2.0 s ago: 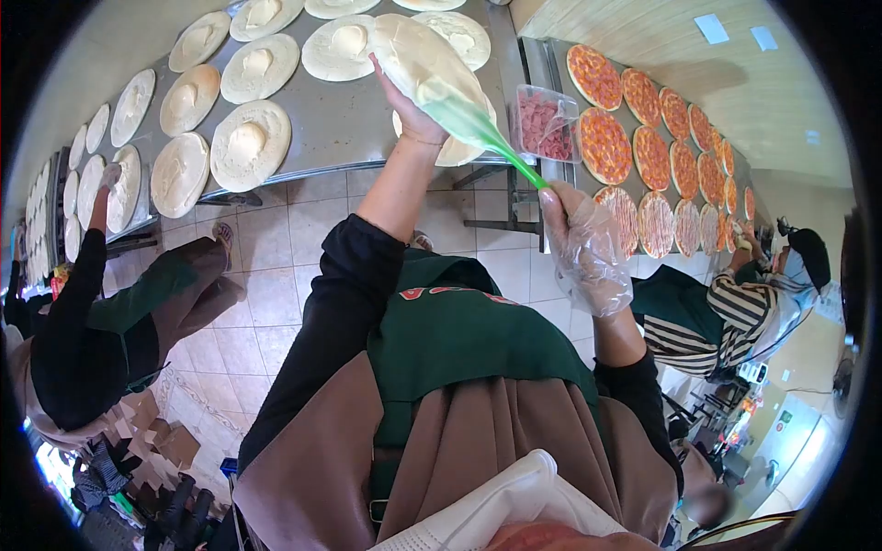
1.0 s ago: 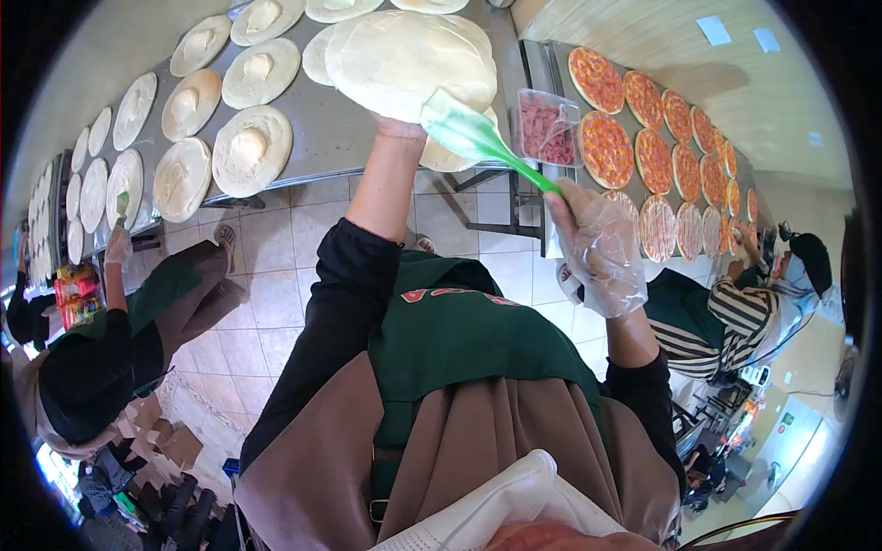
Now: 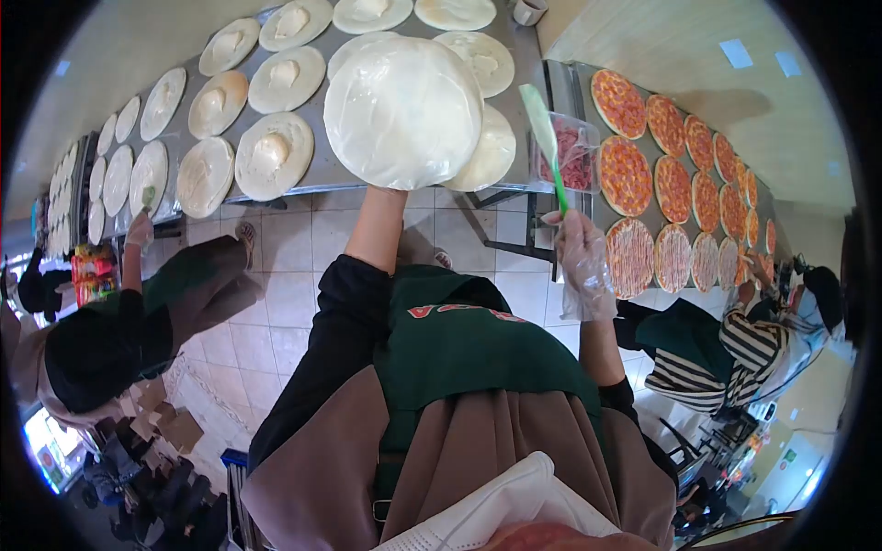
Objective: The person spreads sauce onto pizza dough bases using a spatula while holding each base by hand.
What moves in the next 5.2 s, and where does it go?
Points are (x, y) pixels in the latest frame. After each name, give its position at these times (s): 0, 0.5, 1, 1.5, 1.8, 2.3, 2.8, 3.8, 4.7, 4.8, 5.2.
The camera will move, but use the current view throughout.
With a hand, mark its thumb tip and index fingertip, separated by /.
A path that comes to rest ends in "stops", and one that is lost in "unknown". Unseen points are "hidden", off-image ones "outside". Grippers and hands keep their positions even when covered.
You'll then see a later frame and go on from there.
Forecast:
green spatula: (549, 147) (494, 152) (499, 131) (454, 93) (408, 87) (302, 117) (278, 131) (262, 101) (247, 87) (252, 91) (231, 126)
round pizza base with white sauce: (273, 156) (273, 156) (273, 156) (273, 156) (273, 156) (269, 154) (259, 151) (223, 101) stops
right hand: (566, 212)/(546, 226) (521, 202)/(504, 223) (515, 182)/(496, 204) (470, 140)/(451, 164) (421, 131)/(404, 158) (315, 152)/(310, 179) (300, 158)/(311, 175) (289, 129)/(301, 137) (269, 129)/(280, 141) (276, 130)/(288, 140) (254, 162)/(267, 170)

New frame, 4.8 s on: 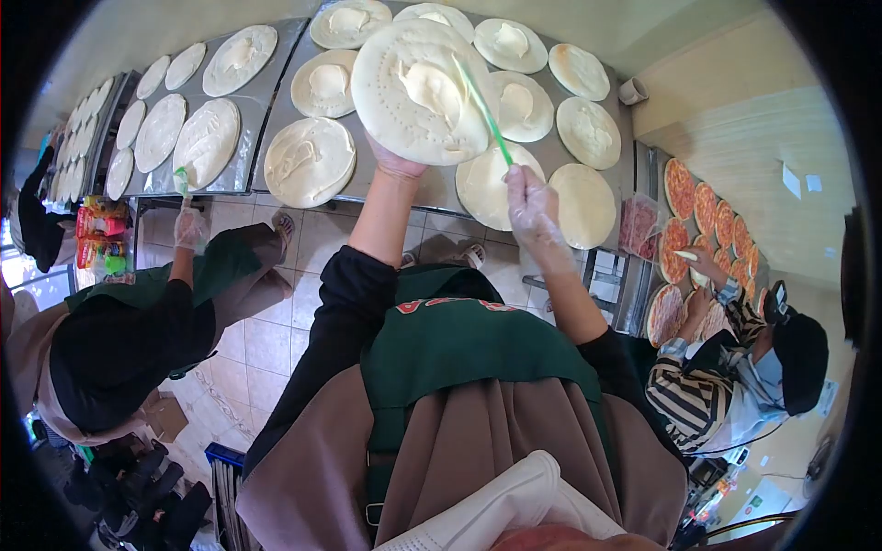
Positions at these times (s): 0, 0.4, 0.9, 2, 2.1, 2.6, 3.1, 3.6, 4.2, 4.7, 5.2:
green spatula: (484, 110) (461, 140) (456, 154) (380, 156) (414, 121) (398, 101) (381, 124) (451, 98) (428, 102) (395, 131) (398, 159)
round pizza base with white sauce: (422, 92) (415, 92) (406, 84) (353, 106) (340, 108) (285, 147) (300, 104) (377, 78) (404, 74) (404, 84) (419, 95)
left hand: (367, 91)/(404, 63) (365, 91)/(405, 65) (358, 88)/(398, 61) (309, 122)/(343, 83) (292, 130)/(319, 87) (240, 176)/(250, 129) (250, 140)/(262, 96) (312, 95)/(347, 56) (347, 80)/(378, 50) (353, 89)/(391, 57) (361, 96)/(399, 71)
right hand: (513, 171)/(510, 181) (498, 200)/(497, 210) (502, 206)/(500, 212) (433, 212)/(436, 220) (453, 180)/(443, 204) (444, 148)/(435, 178) (437, 171)/(443, 183) (497, 143)/(496, 155) (474, 155)/(477, 170) (456, 175)/(460, 185) (475, 185)/(481, 188)

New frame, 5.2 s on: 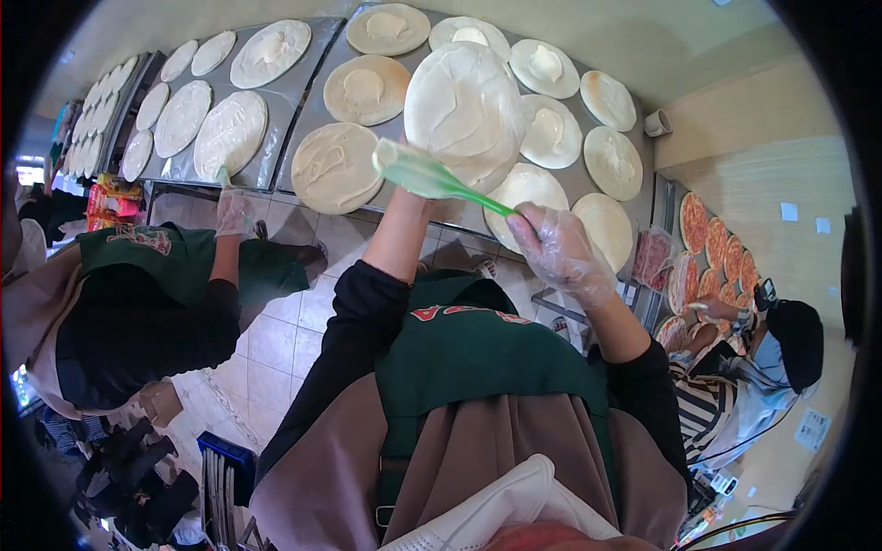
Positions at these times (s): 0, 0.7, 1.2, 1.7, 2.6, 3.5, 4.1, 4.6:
green spatula: (444, 183) (526, 114) (488, 123) (477, 127) (496, 141) (511, 157) (475, 168) (483, 128)
round pizza base with white sauce: (463, 117) (478, 135) (481, 140) (473, 139) (470, 142) (437, 110) (430, 100) (423, 92)
left hand: (411, 114)/(449, 92) (429, 117)/(465, 99) (429, 119)/(463, 105) (442, 127)/(463, 111) (427, 117)/(458, 104) (396, 97)/(427, 77) unknown
right hand: (516, 217)/(521, 220) (566, 173)/(564, 182) (550, 180)/(552, 190) (523, 182)/(523, 190) (534, 195)/(534, 204) (548, 221)/(550, 231) (517, 221)/(520, 233) (522, 192)/(522, 205)

